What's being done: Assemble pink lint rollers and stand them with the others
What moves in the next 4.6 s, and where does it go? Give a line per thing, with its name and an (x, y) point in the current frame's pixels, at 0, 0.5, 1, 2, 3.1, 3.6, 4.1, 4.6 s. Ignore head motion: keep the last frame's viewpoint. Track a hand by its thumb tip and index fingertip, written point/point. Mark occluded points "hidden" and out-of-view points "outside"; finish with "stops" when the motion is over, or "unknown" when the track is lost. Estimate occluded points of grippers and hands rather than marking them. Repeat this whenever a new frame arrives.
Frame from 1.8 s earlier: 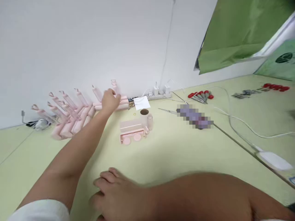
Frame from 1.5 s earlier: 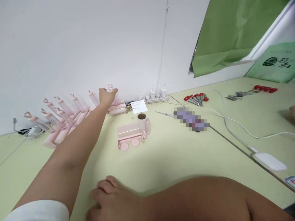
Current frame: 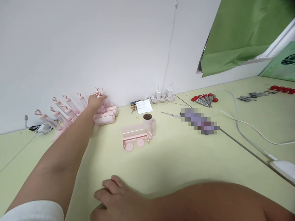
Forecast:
bunch of pink lint rollers: (104, 111) (121, 110) (123, 113) (118, 120) stops
white adhesive paper roll: (147, 122) (147, 122) (147, 122) (147, 122) (150, 121) (146, 122) (124, 141) (106, 155)
translucent pink handle: (153, 127) (153, 127) (153, 127) (154, 125) (137, 167) (139, 170) (136, 194) (136, 194)
left hand: (106, 97)/(104, 98) (121, 97)/(119, 99) (126, 105)/(118, 98) (125, 151)/(126, 149) (131, 170)/(128, 165) (132, 169)/(130, 156) (110, 153)/(111, 139) (107, 145)/(101, 134)
right hand: outside/(98, 216) outside/(99, 216) outside/(96, 211) (153, 123)/(155, 123) (150, 126)/(148, 114) (154, 121)/(154, 121) (138, 139)/(137, 136) (144, 145)/(139, 138)

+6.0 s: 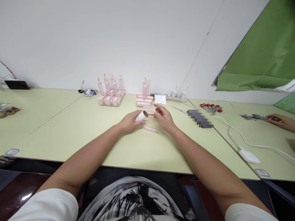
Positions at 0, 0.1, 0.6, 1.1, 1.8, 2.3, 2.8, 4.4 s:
white adhesive paper roll: (142, 117) (141, 117) (143, 119) (143, 118) (141, 115) (135, 110) (135, 113) (139, 118)
round pink end cap: (154, 111) (153, 111) (150, 114) (149, 114) (146, 111) (137, 105) (136, 105) (134, 111)
round pink end cap: (145, 118) (145, 118) (145, 118) (145, 118) (145, 118) (145, 118) (145, 118) (151, 113)
left hand: (145, 123)/(145, 113) (145, 123)/(146, 113) (147, 124)/(147, 115) (147, 123)/(147, 114) (147, 119)/(145, 112) (140, 111)/(134, 99) (139, 111)/(135, 103) (139, 108)/(137, 111)
right hand: (155, 112)/(152, 106) (154, 112)/(151, 107) (149, 116)/(154, 117) (149, 115)/(149, 114) (148, 118)/(154, 100) (146, 119)/(145, 109) (150, 121)/(147, 121) (151, 111)/(148, 111)

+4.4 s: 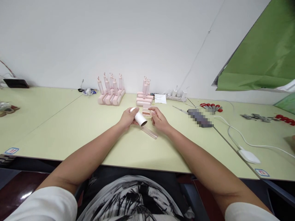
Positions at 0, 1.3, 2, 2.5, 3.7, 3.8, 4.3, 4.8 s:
white adhesive paper roll: (139, 117) (140, 113) (137, 108) (143, 114) (138, 113) (139, 113) (143, 115) (143, 112)
round pink end cap: (134, 110) (132, 112) (127, 109) hidden hidden hidden hidden hidden
round pink end cap: (152, 112) (149, 114) (148, 107) hidden hidden hidden hidden hidden
left hand: (139, 107)/(137, 111) (134, 106)/(137, 109) (127, 104)/(135, 105) (146, 122)/(146, 106) (145, 118)/(139, 107) (146, 119)/(139, 107) (149, 128)/(147, 106) (149, 123)/(146, 105)
right hand: (152, 110)/(148, 111) (148, 116)/(149, 115) (147, 118)/(146, 107) (148, 116)/(144, 111) (149, 120)/(149, 118) (150, 120)/(149, 117) (152, 114)/(151, 106) (149, 116)/(148, 102)

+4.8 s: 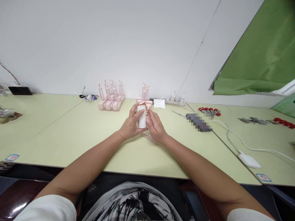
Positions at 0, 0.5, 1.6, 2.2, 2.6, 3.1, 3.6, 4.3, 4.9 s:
white adhesive paper roll: (142, 117) (140, 118) (137, 118) (139, 118) (139, 120) (141, 120) (139, 124) (135, 116) (127, 124)
pink roller housing: (147, 115) (145, 117) (140, 127) (142, 127) (144, 126) (145, 126) (143, 129) (138, 119) (130, 126)
left hand: (148, 128)/(145, 110) (148, 132)/(145, 110) (146, 126)/(143, 115) (148, 124)/(145, 116) (146, 124)/(146, 117) (144, 118)/(147, 113) (144, 123)/(143, 123) (140, 117)/(136, 111) (131, 118)/(127, 119)
right hand: (148, 121)/(147, 107) (145, 123)/(144, 110) (141, 124)/(137, 120) (142, 125)/(140, 122) (142, 124)/(140, 125) (144, 120)/(141, 117) (142, 122)/(141, 127) (155, 111)/(150, 114) (161, 119)/(161, 121)

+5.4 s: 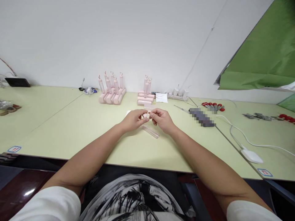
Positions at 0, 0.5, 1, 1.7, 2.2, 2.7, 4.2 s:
translucent pink handle: (151, 132) (148, 129) (158, 109) (153, 111) (147, 121) (145, 121) (153, 113)
small pink handle connector: (147, 115) (140, 111) (140, 113) (141, 112) (140, 118) (140, 119) (144, 117)
left hand: (149, 119)/(150, 116) (144, 114)/(143, 109) (142, 116)/(143, 114) (145, 116)/(145, 109) (143, 111)/(138, 117) (142, 112)/(136, 117) (139, 108)/(137, 114)
right hand: (150, 113)/(150, 116) (147, 134)/(147, 131) (159, 106)/(161, 106) (154, 111)/(153, 109) (145, 124)/(143, 119) (143, 125)/(141, 118) (149, 114)/(149, 115)

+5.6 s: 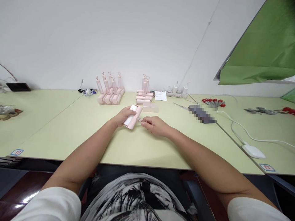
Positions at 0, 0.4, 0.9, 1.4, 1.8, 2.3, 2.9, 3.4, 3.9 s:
white adhesive paper roll: (131, 116) (132, 117) (134, 118) (133, 117) (135, 119) (140, 119) (143, 114) stops
pink roller housing: (136, 118) (136, 119) (138, 120) (138, 119) (139, 122) (145, 121) (147, 117) (150, 115) (149, 115)
translucent pink handle: (143, 122) (144, 123) (144, 123) (144, 123) (146, 125) (150, 122) (152, 119) stops
translucent roller cover: (151, 108) (151, 108) (151, 108) (151, 108) (151, 108) (151, 108) (139, 107) (139, 108) (142, 110)
left hand: (137, 113)/(138, 110) (139, 116)/(138, 112) (141, 117)/(139, 113) (141, 116)/(139, 112) (144, 117)/(142, 115) (144, 100)/(144, 106) (137, 108)/(133, 111) (136, 108)/(134, 114) (140, 115)/(139, 114)
right hand: (141, 123)/(145, 128) (142, 124)/(145, 127) (142, 124)/(144, 127) (142, 123)/(146, 127) (145, 127)/(148, 128) (149, 125)/(149, 126) (150, 121)/(150, 122) stops

